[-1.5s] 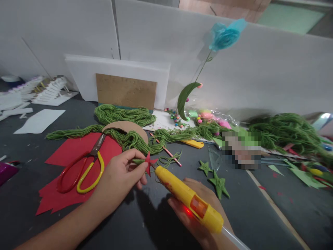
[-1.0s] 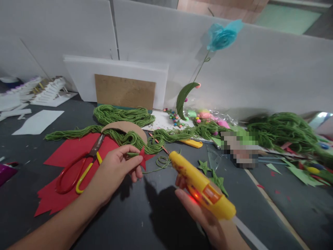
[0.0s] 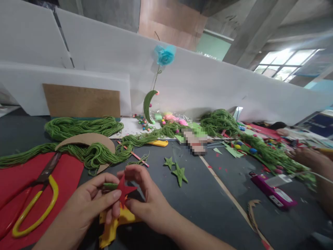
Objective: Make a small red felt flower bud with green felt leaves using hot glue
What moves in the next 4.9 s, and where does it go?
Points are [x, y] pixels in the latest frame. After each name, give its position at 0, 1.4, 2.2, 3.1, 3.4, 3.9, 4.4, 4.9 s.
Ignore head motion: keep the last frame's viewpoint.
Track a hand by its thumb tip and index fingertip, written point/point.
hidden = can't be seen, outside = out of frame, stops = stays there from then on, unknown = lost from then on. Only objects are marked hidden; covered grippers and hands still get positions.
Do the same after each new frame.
red star with one green point: [123, 189] [122, 194] [126, 198] [126, 204] [125, 203] [126, 202] [125, 197] [124, 197]
loose green yarn strand: [142, 160] [141, 171] stops
left hand: [124, 188]/[120, 187] [124, 194]/[121, 193] [130, 203]/[125, 200] [130, 207]/[126, 209] [128, 203]/[124, 207] [128, 211]/[126, 209] [130, 206]/[127, 202] [130, 206]/[128, 203]
right hand: [129, 203]/[126, 173] [132, 194]/[128, 196] [134, 192]/[134, 197] [129, 194]/[133, 198] [130, 193]/[132, 199] [128, 189]/[133, 194] [129, 186]/[132, 192] [130, 186]/[133, 191]

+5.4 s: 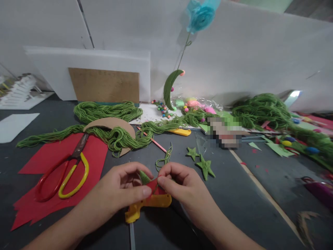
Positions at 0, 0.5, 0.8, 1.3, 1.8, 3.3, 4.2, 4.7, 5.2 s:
red star with one green point: [151, 186] [149, 191] [150, 194] [151, 192] [150, 182] [145, 173] [148, 181] [150, 187] [151, 190]
left hand: [154, 190]/[153, 181] [154, 190]/[150, 192] [155, 194]/[150, 197] [156, 195]/[151, 196] [149, 176]/[142, 192] [143, 175]/[140, 180] [150, 188]/[151, 191] [153, 193]/[154, 195] [153, 196]/[151, 202]
right hand: [156, 179]/[160, 184] [153, 184]/[157, 190] [153, 187]/[156, 191] [155, 184]/[158, 190] [160, 201]/[151, 195] [155, 193]/[150, 190] [157, 195]/[156, 204] [157, 187]/[159, 190] [154, 187]/[159, 190]

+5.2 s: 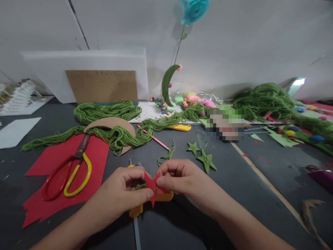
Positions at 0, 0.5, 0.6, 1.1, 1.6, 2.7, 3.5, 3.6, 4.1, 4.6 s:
yellow hot glue gun: [137, 209] [137, 209] [137, 209] [137, 209] [137, 209] [137, 209] [134, 192] [136, 197] [170, 170] [171, 173]
red star with one green point: [152, 184] [151, 171] [150, 174] [147, 191] [152, 172] [126, 150] [111, 137] [113, 136] [125, 146] [127, 147]
loose green yarn strand: [166, 157] [167, 156] [166, 159] [167, 164] [163, 159] [164, 169] [163, 166] stops
left hand: [153, 190]/[152, 196] [146, 172]/[144, 173] [140, 162]/[143, 181] [152, 176]/[150, 182] [155, 184]/[151, 185] [134, 154]/[131, 157] [120, 139]/[116, 141] [120, 139]/[116, 142] [133, 151]/[132, 151] [134, 152]/[132, 156]
right hand: [154, 181]/[159, 184] [160, 171]/[159, 176] [162, 181]/[157, 182] [155, 202]/[154, 200] [157, 166]/[160, 172] [145, 202]/[139, 204] [150, 198]/[141, 191] [156, 201]/[143, 197] [157, 179]/[156, 174] [156, 178]/[161, 186]

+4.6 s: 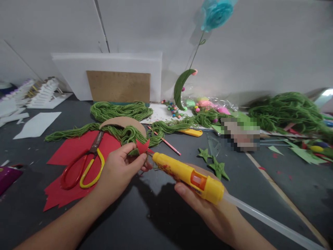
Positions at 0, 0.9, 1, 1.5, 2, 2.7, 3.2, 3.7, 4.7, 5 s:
yellow hot glue gun: [188, 178] [187, 183] [161, 213] [148, 203] stops
red star with one green point: [143, 148] [134, 140] [128, 135] [150, 157] [148, 155] [159, 170] [160, 173] [161, 174] [152, 185] [153, 174]
loose green yarn strand: [155, 169] [155, 169] [155, 169] [155, 169] [167, 167] [168, 170] [168, 167] [169, 167] [173, 172] [173, 171]
left hand: [149, 153]/[147, 157] [141, 144]/[135, 149] [135, 138]/[132, 140] [156, 162]/[156, 162] [148, 160]/[151, 164] [164, 177]/[163, 181] [165, 180]/[161, 185] [165, 180]/[160, 186] [159, 174]/[153, 178] [155, 163]/[153, 169]
right hand: [172, 181]/[175, 190] [174, 194]/[173, 189] [164, 221]/[159, 212] [164, 189]/[163, 161] [163, 170]/[160, 155] [170, 167]/[166, 171] [168, 168]/[168, 173] [166, 167]/[168, 174] [157, 210]/[152, 197] [171, 199]/[157, 184]

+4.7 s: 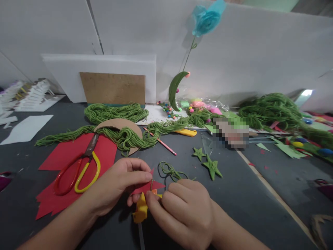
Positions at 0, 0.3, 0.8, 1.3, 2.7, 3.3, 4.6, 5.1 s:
red star with one green point: [149, 185] [149, 174] [146, 170] [150, 180] [154, 177] stops
loose green yarn strand: [169, 172] [169, 170] [162, 166] stops
left hand: [155, 174]/[150, 178] [151, 163]/[149, 170] [149, 162]/[145, 167] [154, 173]/[151, 179] [160, 182]/[157, 185] [163, 182]/[157, 181] [159, 181]/[155, 180] [163, 184]/[157, 185]
right hand: [154, 209]/[148, 197] [166, 198]/[153, 183] [157, 182]/[155, 186] [158, 181]/[156, 183] [162, 174]/[164, 181] [164, 171]/[162, 178] [161, 174]/[158, 180] [162, 173]/[162, 181]

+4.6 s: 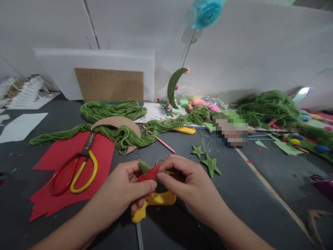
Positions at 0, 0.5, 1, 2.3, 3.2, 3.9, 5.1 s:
red star with one green point: [150, 174] [151, 176] [150, 181] [152, 181] [152, 191] [148, 178] [152, 168]
loose green yarn strand: [160, 163] [159, 163] [168, 171] [164, 179] [173, 174] [162, 179] [157, 171]
left hand: [157, 180]/[154, 180] [161, 183]/[155, 184] [144, 157]/[151, 182] [148, 179]/[152, 181] [148, 195]/[163, 190] [153, 177]/[152, 182] [158, 172]/[154, 169]
right hand: [160, 173]/[157, 180] [160, 172]/[160, 180] [166, 199]/[158, 191] [163, 181]/[160, 178] [169, 197]/[160, 190] [156, 181]/[156, 186] [159, 171]/[158, 179]

